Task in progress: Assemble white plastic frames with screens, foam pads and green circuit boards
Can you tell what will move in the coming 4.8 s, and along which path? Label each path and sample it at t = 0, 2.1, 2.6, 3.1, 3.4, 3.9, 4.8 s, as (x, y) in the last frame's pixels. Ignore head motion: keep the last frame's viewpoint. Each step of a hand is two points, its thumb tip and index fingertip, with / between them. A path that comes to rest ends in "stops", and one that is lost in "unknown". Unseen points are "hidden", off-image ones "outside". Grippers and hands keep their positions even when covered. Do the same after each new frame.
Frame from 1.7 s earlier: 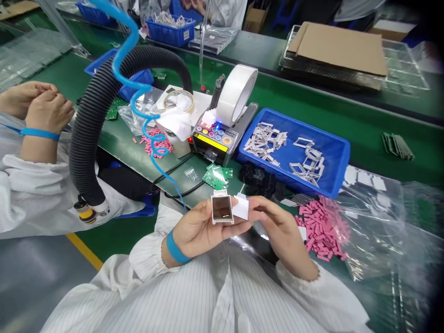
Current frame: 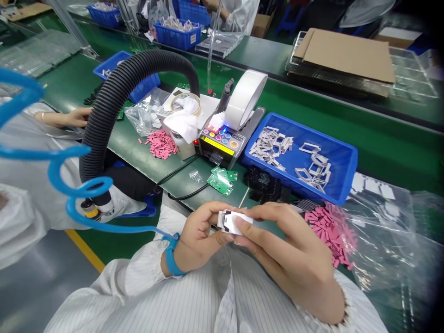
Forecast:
white plastic frame with screen: (230, 222) hidden (263, 199) (179, 200) (191, 206) (201, 206) (242, 223)
white square pad: (239, 223) hidden (262, 196) (178, 197) (190, 204) (201, 204) (242, 221)
stack of green circuit boards: hidden hidden hidden (295, 218) (227, 180) (229, 190) (230, 188)

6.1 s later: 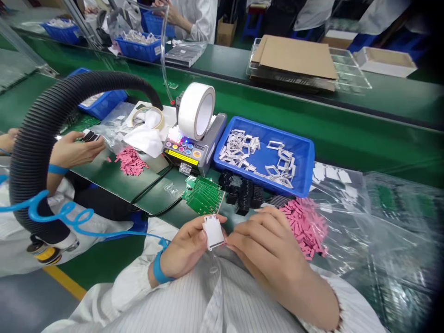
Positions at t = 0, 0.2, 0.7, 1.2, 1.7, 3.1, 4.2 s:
white plastic frame with screen: (214, 233) (211, 232) (192, 220) (199, 228) (147, 220) (182, 211) (175, 203)
white square pad: (214, 232) (211, 231) (192, 218) (199, 228) hidden hidden hidden
pink foam strip: (219, 244) (214, 245) (197, 231) (206, 230) hidden hidden hidden
left hand: (207, 230)/(223, 218) (207, 232)/(220, 219) (187, 222)/(200, 208) (195, 236)/(204, 215) (142, 224)/(145, 217) (179, 207)/(188, 201) (173, 205)/(184, 200)
right hand: (236, 239)/(230, 243) (227, 239)/(218, 245) (211, 244)/(197, 223) (206, 233)/(205, 225) (184, 195)/(184, 195) (186, 215)/(188, 225) (160, 246)/(156, 214)

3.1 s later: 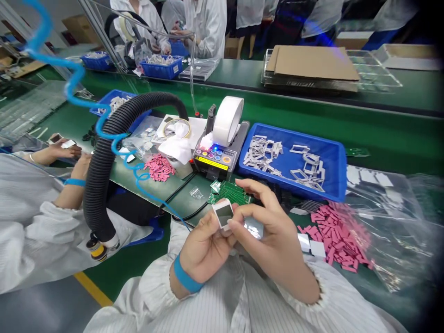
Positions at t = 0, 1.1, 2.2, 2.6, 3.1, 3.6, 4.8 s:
white plastic frame with screen: (223, 214) (210, 207) (224, 241) (233, 237) (228, 247) (224, 257) hidden
left hand: (220, 210)/(226, 204) (206, 209)/(218, 204) (226, 251)/(226, 228) (230, 240)/(243, 215) (225, 242)/(246, 253) (223, 242)/(241, 250) (220, 218)/(217, 214)
right hand: (231, 217)/(233, 226) (202, 247)/(196, 217) (249, 234)/(256, 239) (261, 248)/(258, 240) (250, 231)/(246, 229) (244, 228)/(235, 228) (345, 144)/(349, 137)

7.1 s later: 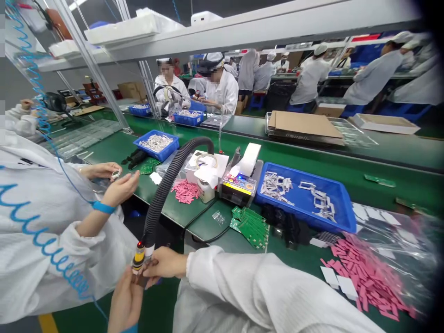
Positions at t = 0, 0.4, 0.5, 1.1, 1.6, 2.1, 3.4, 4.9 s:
white plastic frame: hidden (191, 268) (211, 285) (297, 291) (314, 300) (304, 295) (280, 273) (291, 285)
small dark screen: (144, 269) (179, 269) (191, 269) (300, 268) (306, 270) (297, 265) (280, 252) (292, 258)
left hand: (139, 266)/(138, 251) (193, 260)/(204, 261) (202, 268)/(217, 270) (288, 274)/(304, 284) (312, 299)/(323, 295) (300, 296)/(311, 287) (273, 260)/(286, 267) (291, 290)/(303, 280)
right hand: (137, 265)/(138, 264) (199, 283)/(189, 286) (234, 282)/(220, 286) (303, 263)/(298, 262) (308, 263)/(312, 272) (303, 257)/(303, 266) (296, 262)/(296, 272) (297, 254)/(298, 256)

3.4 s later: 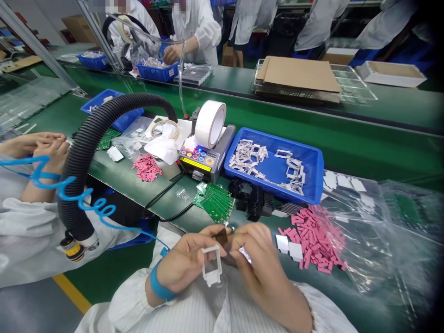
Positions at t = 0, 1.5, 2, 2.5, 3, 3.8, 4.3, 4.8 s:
white plastic frame: (212, 265) (202, 296) (212, 299) (213, 282) (213, 282) (212, 278) (210, 275) (198, 248)
small dark screen: (221, 238) (219, 256) (222, 259) (222, 249) (224, 249) (221, 246) (221, 245) (216, 231)
left hand: (204, 253)/(224, 253) (193, 309)/(224, 283) (213, 332)/(237, 283) (216, 310)/(235, 271) (212, 301)/(232, 269) (213, 305)/(231, 268) (211, 287)/(228, 264) (189, 232)/(211, 239)
right hand: (237, 246)/(235, 256) (229, 248)/(229, 251) (234, 244)/(232, 253) (233, 238)/(229, 246) (236, 236)/(232, 242) (233, 235)/(228, 242) (234, 237)/(227, 244) (243, 262)/(243, 276)

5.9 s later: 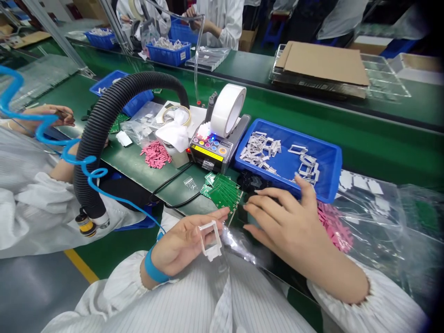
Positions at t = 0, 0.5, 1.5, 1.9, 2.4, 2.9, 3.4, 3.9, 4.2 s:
white plastic frame: (210, 240) (219, 221) (226, 221) (233, 234) (222, 252) (226, 240) (208, 216) (228, 248) (222, 236)
small dark screen: (226, 224) (220, 220) (226, 220) (233, 233) (222, 250) (226, 238) (208, 215) (228, 247) (222, 235)
white square pad: hidden hidden hidden (310, 223) (240, 237) (234, 219) (222, 207) (252, 245) (269, 232)
left hand: (201, 226)/(224, 225) (222, 236)/(211, 216) (219, 212)/(232, 209) (226, 225)/(243, 227) (214, 242)/(234, 245) (219, 236)/(234, 230) (200, 208)/(218, 210) (220, 237)/(241, 244) (214, 223)/(237, 236)
right hand: (247, 219)/(245, 213) (225, 229)/(234, 217) (298, 215)/(299, 211) (303, 220)/(295, 218) (236, 235)/(229, 220) (240, 221)/(232, 214) (247, 234)/(248, 245) (260, 252)/(237, 234) (277, 246)/(252, 223)

